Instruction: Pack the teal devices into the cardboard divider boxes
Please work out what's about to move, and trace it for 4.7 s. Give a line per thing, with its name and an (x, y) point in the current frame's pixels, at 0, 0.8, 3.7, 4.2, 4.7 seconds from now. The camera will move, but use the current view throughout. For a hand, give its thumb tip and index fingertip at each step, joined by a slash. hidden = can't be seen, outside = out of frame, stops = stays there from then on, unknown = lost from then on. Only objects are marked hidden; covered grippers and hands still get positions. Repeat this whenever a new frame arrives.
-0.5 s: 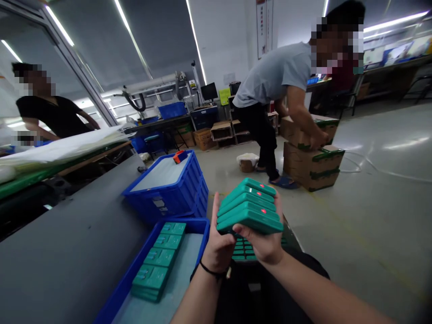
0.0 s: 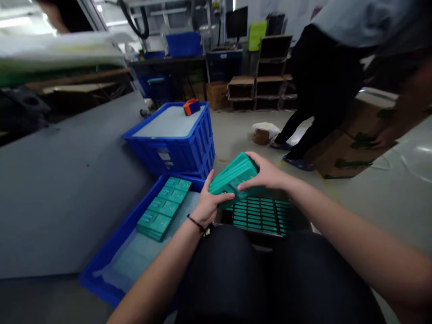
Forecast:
stack of teal devices: (234, 178) (227, 216) hidden hidden hidden
left hand: (234, 195)/(214, 171) (216, 219)/(218, 205) (225, 221)/(227, 223) (228, 215)/(231, 216) (228, 214)/(231, 214)
right hand: (240, 188)/(242, 157) (229, 232)/(226, 209) unknown

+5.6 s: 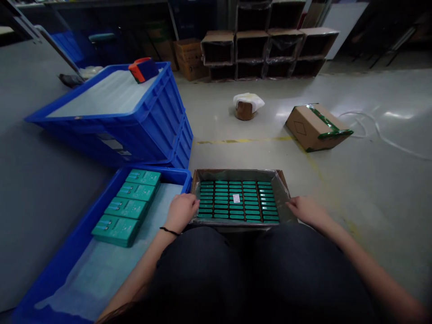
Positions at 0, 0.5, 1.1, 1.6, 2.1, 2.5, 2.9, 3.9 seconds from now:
left hand: (199, 201)/(195, 209) (229, 213)/(227, 213) (223, 205)/(231, 195) (227, 199)/(234, 203) (224, 204)/(221, 209) (212, 193)/(212, 191) (207, 182)/(207, 169) (210, 203)/(217, 194)
right hand: (287, 204)/(292, 214) (245, 209)/(247, 210) (246, 202)/(241, 191) (254, 186)/(245, 200) (250, 196)/(255, 201) (260, 196)/(261, 196) (259, 181)/(259, 174) (253, 205)/(249, 211)

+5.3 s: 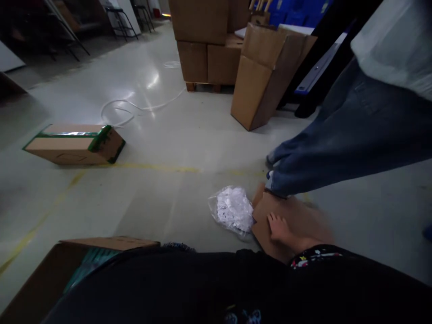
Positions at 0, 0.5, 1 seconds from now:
flat cardboard sheet: (287, 225) (232, 213) (50, 175)

